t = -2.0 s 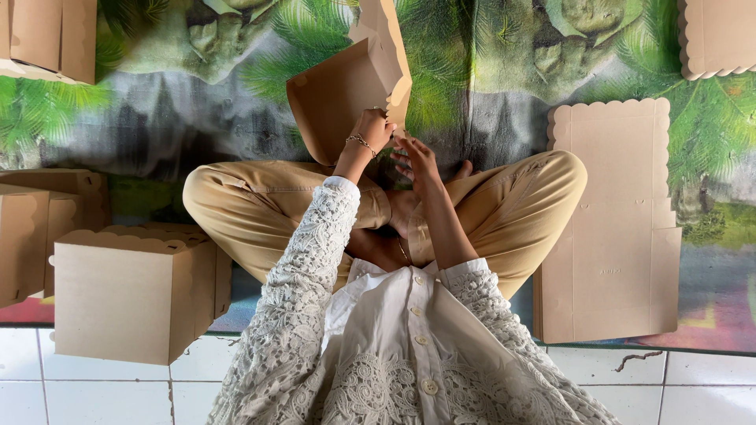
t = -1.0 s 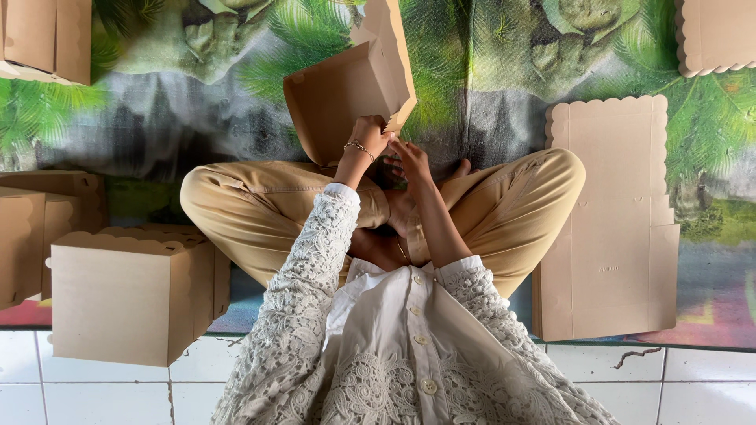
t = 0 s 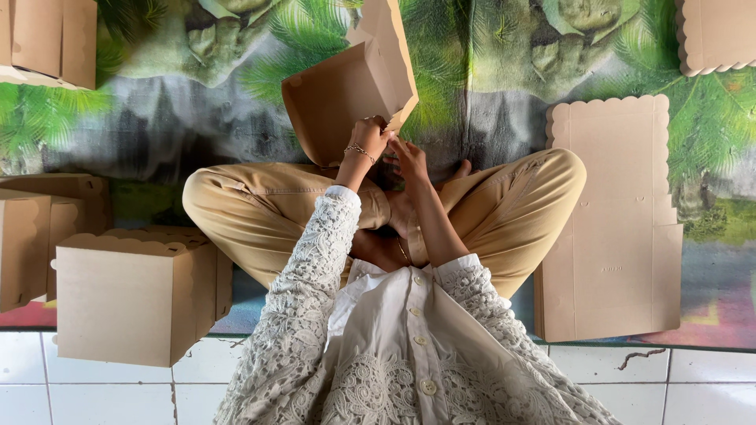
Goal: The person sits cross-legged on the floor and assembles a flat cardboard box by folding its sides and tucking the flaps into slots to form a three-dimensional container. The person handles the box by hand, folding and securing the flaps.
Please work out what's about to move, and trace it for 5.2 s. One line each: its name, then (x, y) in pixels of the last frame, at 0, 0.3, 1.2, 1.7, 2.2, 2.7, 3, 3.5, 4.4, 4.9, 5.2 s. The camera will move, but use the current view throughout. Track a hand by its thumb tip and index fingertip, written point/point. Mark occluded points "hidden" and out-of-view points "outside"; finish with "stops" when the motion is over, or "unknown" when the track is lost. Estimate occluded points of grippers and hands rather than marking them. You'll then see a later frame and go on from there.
left hand: (390, 132)/(385, 129) (388, 129)/(386, 124) (386, 132)/(384, 133) (389, 138)/(386, 142) (391, 139)/(386, 139) (391, 140)/(389, 139) (392, 138)/(390, 138) (392, 138)/(391, 135) (393, 142)/(390, 141) (391, 144)/(393, 146) (391, 145)/(392, 148)

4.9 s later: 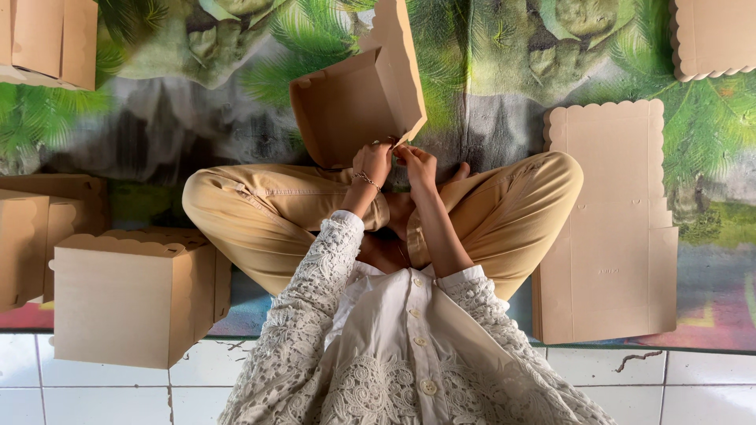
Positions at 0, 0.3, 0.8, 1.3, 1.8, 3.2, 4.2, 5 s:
brown cardboard box with open scalloped lid: (359, 94) (359, 95) (358, 91) (357, 93) (391, 98) (441, 100) (419, 134) (416, 121)
left hand: (391, 149)/(392, 152) (391, 150)/(392, 153) (400, 147)/(393, 145) (396, 138)/(391, 137) (436, 140)/(434, 130) (369, 122)/(368, 112) (357, 110)/(351, 111) (364, 105)/(358, 91)
right hand: (402, 144)/(395, 148) (401, 146)/(395, 149) (414, 150)/(405, 140) (423, 155)/(413, 145) (451, 121)/(449, 115) (377, 97)/(377, 99) (366, 119)/(365, 118) (372, 121)/(367, 89)

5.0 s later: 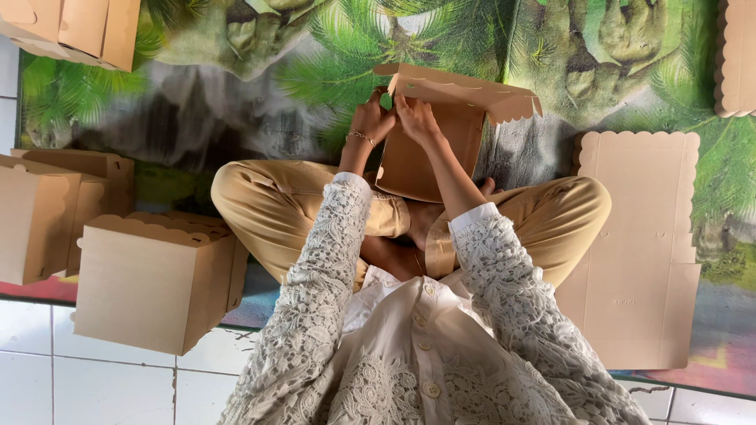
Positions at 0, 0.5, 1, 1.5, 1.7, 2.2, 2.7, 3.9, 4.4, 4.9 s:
brown cardboard box with open scalloped lid: (446, 128) (450, 124) (449, 112) (448, 114) (448, 111) (442, 98) (440, 104) (447, 111) stops
left hand: (397, 107)/(391, 93) (394, 86)/(384, 97) (392, 102)/(395, 101) (385, 103)/(391, 109) (386, 100)/(392, 104) (386, 93)/(376, 97) (385, 88)/(380, 94) (390, 115)/(389, 98) (392, 116)/(392, 100) (395, 115)/(392, 104)
right hand: (400, 124)/(400, 91) (408, 100)/(401, 101) (404, 102)/(391, 105) (400, 105)/(381, 107) (402, 101)/(397, 115) (396, 113)/(387, 108) (395, 101)/(389, 93) (402, 110)/(396, 112) (401, 111)/(398, 112) (405, 106)/(404, 112)

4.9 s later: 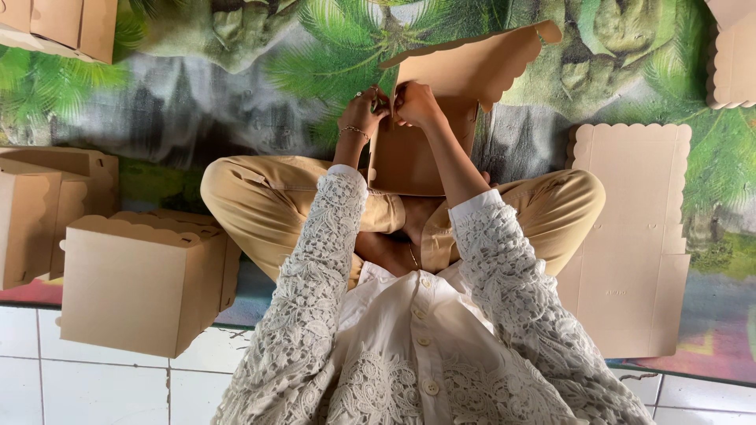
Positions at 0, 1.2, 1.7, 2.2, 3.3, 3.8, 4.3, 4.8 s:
left hand: (389, 114)/(386, 103) (391, 109)/(386, 101) (368, 106)/(367, 105) (377, 105)/(375, 105) (370, 107)/(368, 105) (380, 100)/(374, 105) stops
right hand: (399, 105)/(399, 111) (403, 103)/(402, 107) (394, 106)/(390, 107) (388, 108)/(388, 109) (385, 107)/(388, 105) (385, 101)/(388, 98) (392, 103)/(388, 103) (391, 101)/(384, 107)

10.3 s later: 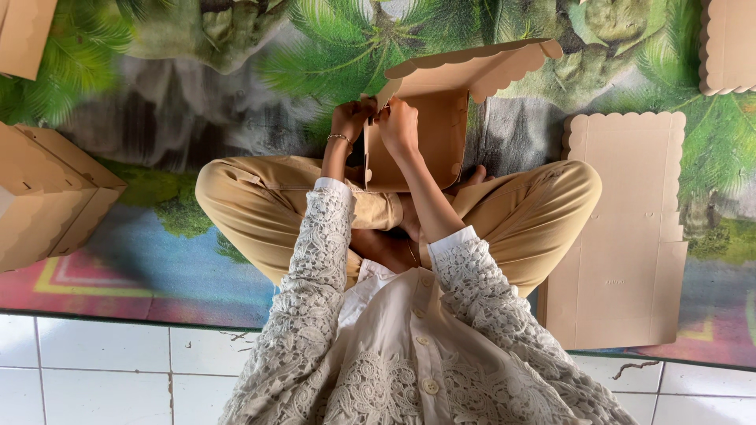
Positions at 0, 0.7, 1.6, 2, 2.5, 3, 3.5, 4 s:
brown cardboard box with open scalloped lid: (433, 110) (432, 112) (429, 79) (422, 83) (428, 103) (426, 105) (412, 97) (414, 97)
left hand: (373, 110)/(368, 117) (373, 112)/(366, 114) (372, 84)/(366, 95) (394, 132)/(385, 148) (406, 172)/(395, 198) (405, 152)/(400, 157) (383, 138)/(382, 136) (393, 138)/(391, 137)
right hand: (387, 111)/(381, 113) (380, 112)/(375, 102) (402, 134)/(394, 109) (419, 144)/(422, 139) (419, 165)/(419, 157) stops

